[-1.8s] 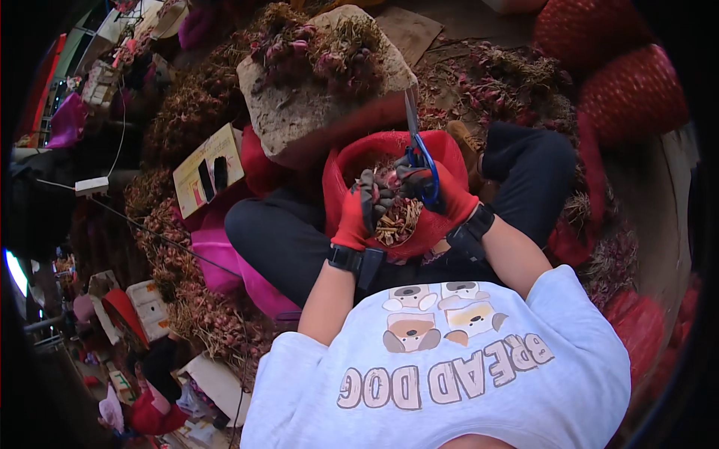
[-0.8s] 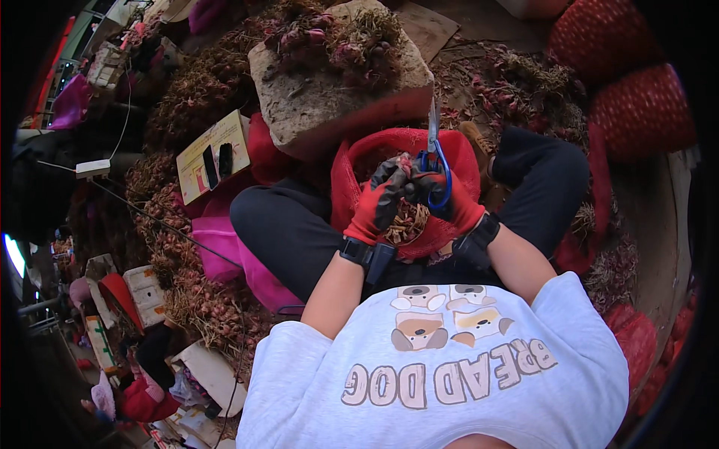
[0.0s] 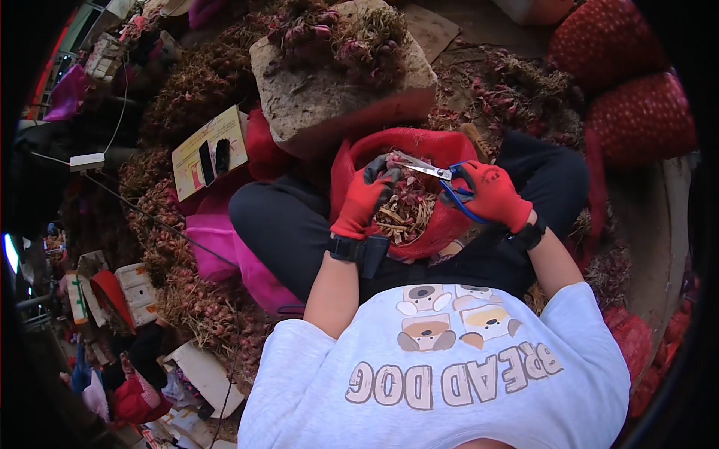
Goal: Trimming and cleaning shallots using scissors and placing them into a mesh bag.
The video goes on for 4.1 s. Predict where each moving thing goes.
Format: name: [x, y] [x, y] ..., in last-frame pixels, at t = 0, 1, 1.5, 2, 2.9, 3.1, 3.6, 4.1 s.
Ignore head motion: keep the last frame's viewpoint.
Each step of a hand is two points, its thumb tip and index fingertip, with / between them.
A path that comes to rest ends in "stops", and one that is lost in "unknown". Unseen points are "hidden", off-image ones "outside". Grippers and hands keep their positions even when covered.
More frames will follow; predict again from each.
blue-handled scissors: [443, 174] [444, 168] [441, 180] [443, 180] [434, 160] [430, 150] [440, 149] [430, 146]
round pink shallot with stem: [392, 161] [395, 162] [393, 165] [396, 172] [405, 171] [409, 175] [411, 178] [409, 182]
left hand: [394, 173]/[396, 165] [395, 164]/[406, 168] [388, 169]/[398, 163] [393, 174]/[399, 173] [392, 176]/[398, 163] [399, 173]/[406, 161] [408, 171]/[415, 159] [403, 189]/[408, 176]
right hand: [449, 196]/[455, 174] [445, 190]/[449, 178] [447, 199]/[451, 185] [456, 197]/[458, 182] [422, 177]/[420, 161] [423, 177]/[419, 168] [431, 168]/[420, 170] [423, 176]/[418, 174]

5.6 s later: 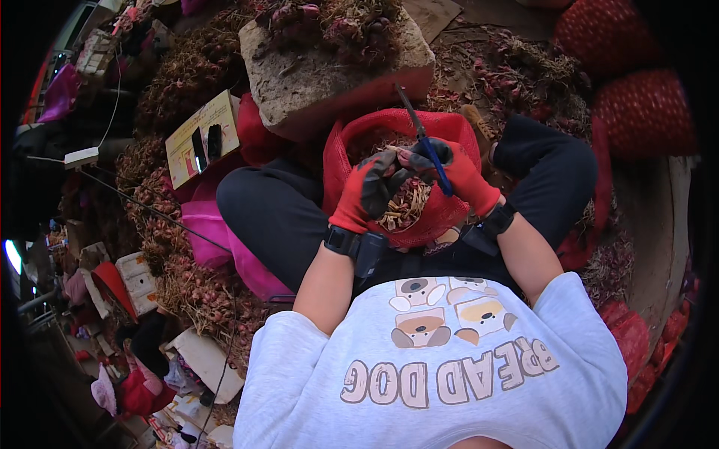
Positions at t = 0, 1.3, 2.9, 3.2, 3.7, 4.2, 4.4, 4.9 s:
blue-handled scissors: [422, 137] [430, 138] [429, 125] [412, 141] [425, 126] [422, 132] [388, 172] [412, 183]
round pink shallot with stem: [402, 157] [401, 162] [396, 159] [403, 158] [410, 147] [291, 208] [323, 175] [349, 158]
left hand: [403, 172]/[406, 162] [396, 163]/[403, 163] [402, 162]/[403, 152] [402, 170]/[401, 161] [398, 166]/[397, 150] [285, 231]/[273, 216] [311, 203]/[304, 187] [336, 183]/[333, 168]
right hand: [414, 161]/[411, 158] [416, 163]/[412, 153] [425, 154]/[418, 149] [417, 160]/[419, 144] [425, 147]/[422, 140] [421, 161]/[413, 153] [397, 205]/[400, 173] [420, 215]/[424, 182]

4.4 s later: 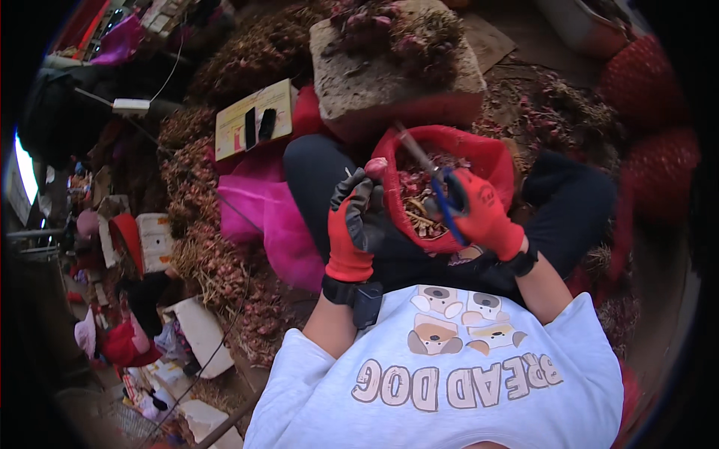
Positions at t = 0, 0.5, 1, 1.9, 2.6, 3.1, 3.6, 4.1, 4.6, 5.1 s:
blue-handled scissors: [435, 176] [452, 192] [476, 185] [475, 164] [508, 153] [495, 156] [485, 159] [457, 176] [473, 165] [471, 169]
round pink shallot with stem: [376, 167] [402, 157] [316, 187] [429, 176] hidden hidden hidden hidden hidden hidden
slender red shallot with stem: hidden hidden hidden hidden hidden [433, 170] [442, 187] stops
left hand: [361, 189]/[357, 174] [387, 177]/[386, 163] [303, 207]/[304, 193] [428, 192]/[431, 157] [421, 179]/[417, 163] [437, 173]/[435, 169] [431, 198]/[436, 187] [443, 197]/[453, 189] [438, 181]/[446, 174] [441, 187]/[448, 177]
right hand: [437, 207]/[444, 179] [454, 223]/[463, 193] [468, 211]/[472, 195] [469, 198]/[462, 180] [502, 168]/[486, 168] [489, 181]/[480, 175] [468, 192]/[467, 170] [450, 197]/[448, 181] [465, 185]/[460, 177] [463, 190]/[460, 184]

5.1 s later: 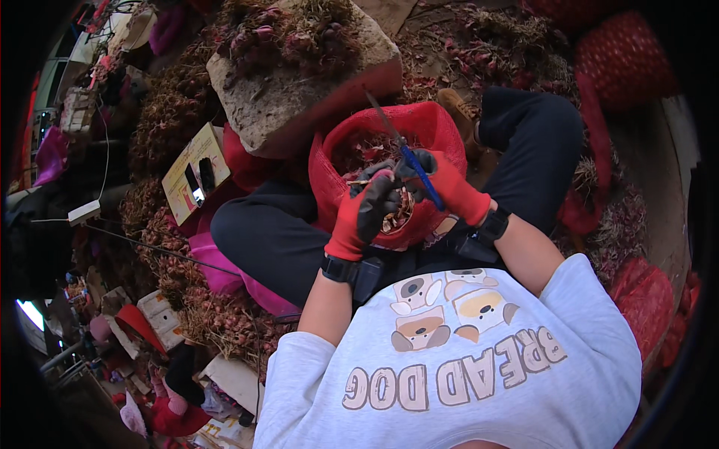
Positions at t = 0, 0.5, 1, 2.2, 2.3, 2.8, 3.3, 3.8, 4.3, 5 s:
blue-handled scissors: [404, 148] [394, 175] [401, 175] [419, 138] [414, 143] [402, 160] [416, 143] [407, 157] [418, 139] [417, 144]
slender red shallot with stem: [382, 176] [349, 162] [347, 167] [403, 179] [405, 179] [395, 179] [399, 176] [398, 174] [405, 175] [395, 173]
left hand: [380, 180]/[386, 164] [336, 169]/[348, 156] [343, 172]/[349, 156] [397, 181]/[401, 163] [400, 182]/[403, 165] [391, 186]/[391, 175] [392, 185]/[398, 170] [399, 185]/[393, 162] [391, 186]/[387, 166] [384, 188]/[389, 184]
right hand: [403, 176]/[400, 169] [399, 194]/[410, 172] [408, 191]/[419, 177] [410, 167]/[404, 154] [409, 166]/[405, 152] [403, 178]/[399, 163] [408, 168]/[403, 155] [403, 174]/[400, 163] [415, 167]/[405, 165] [414, 168]/[403, 170]

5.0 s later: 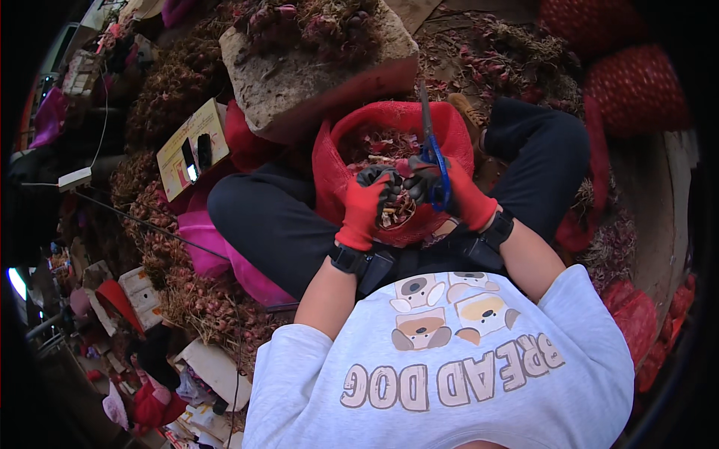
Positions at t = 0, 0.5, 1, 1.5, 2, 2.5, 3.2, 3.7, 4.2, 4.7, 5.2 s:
blue-handled scissors: [430, 141] [414, 156] [430, 137] [426, 146] [418, 148] [448, 128] [413, 161] [427, 137] [432, 132] [435, 134] [444, 120]
slender red shallot with stem: [403, 168] [402, 168] [406, 165] [406, 167] [403, 166] [418, 145] [404, 166] [410, 168] [405, 167] [410, 168] [230, 230]
left hand: [390, 182]/[396, 179] [392, 190]/[398, 181] [396, 190]/[400, 178] [395, 183]/[401, 176] [399, 184]/[403, 178] [413, 184]/[412, 172] [404, 176]/[399, 160] [369, 162]/[372, 150] [395, 180]/[400, 169] [399, 183]/[402, 166] [222, 241]/[225, 232]
right hand: [425, 165]/[412, 166] [406, 175]/[406, 161] [421, 163]/[412, 163] [415, 168]/[410, 166] [411, 170]/[411, 159] [433, 144]/[422, 144] [415, 177]/[413, 160] [429, 160]/[417, 162] [427, 159]/[414, 157] [428, 158]/[418, 158] [435, 146]/[425, 145]

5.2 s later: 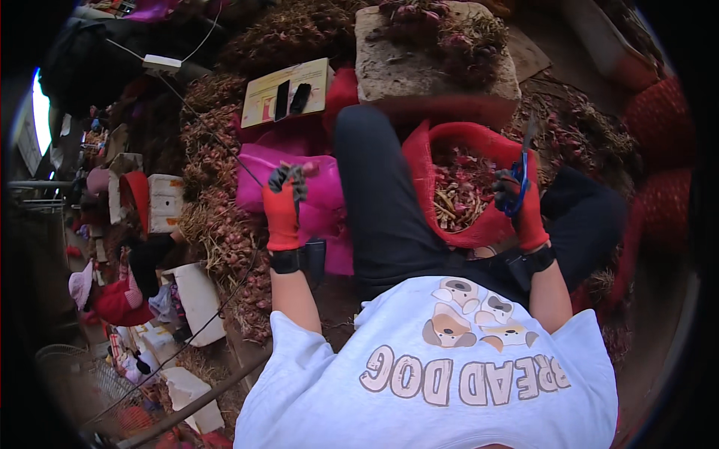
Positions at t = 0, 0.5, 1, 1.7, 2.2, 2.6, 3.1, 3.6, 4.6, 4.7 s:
blue-handled scissors: [524, 159] [528, 162] [538, 167] [568, 169] [555, 178] [545, 182] [540, 179] [539, 174] [551, 86] [548, 82]
slender red shallot with stem: [308, 169] hidden hidden hidden hidden hidden [346, 158] [314, 186] hidden hidden
pink mesh bag: [306, 202] [290, 191] [302, 205] [316, 208] stops
left hand: [295, 175]/[302, 169] [319, 205]/[313, 207] [287, 142]/[291, 144] [357, 103]/[352, 100] [372, 174]/[369, 171] [358, 165]/[356, 165] [344, 158]/[348, 155] [301, 180]/[311, 178] [385, 41]/[387, 41] [407, 36]/[408, 38]
right hand: [510, 177]/[501, 174] [517, 175]/[508, 170] [521, 174]/[515, 170] [548, 175]/[544, 176] [536, 195]/[535, 197] [529, 195]/[528, 197] [524, 193]/[522, 195] [521, 187]/[518, 186] [550, 106]/[541, 107] [549, 99]/[539, 101]

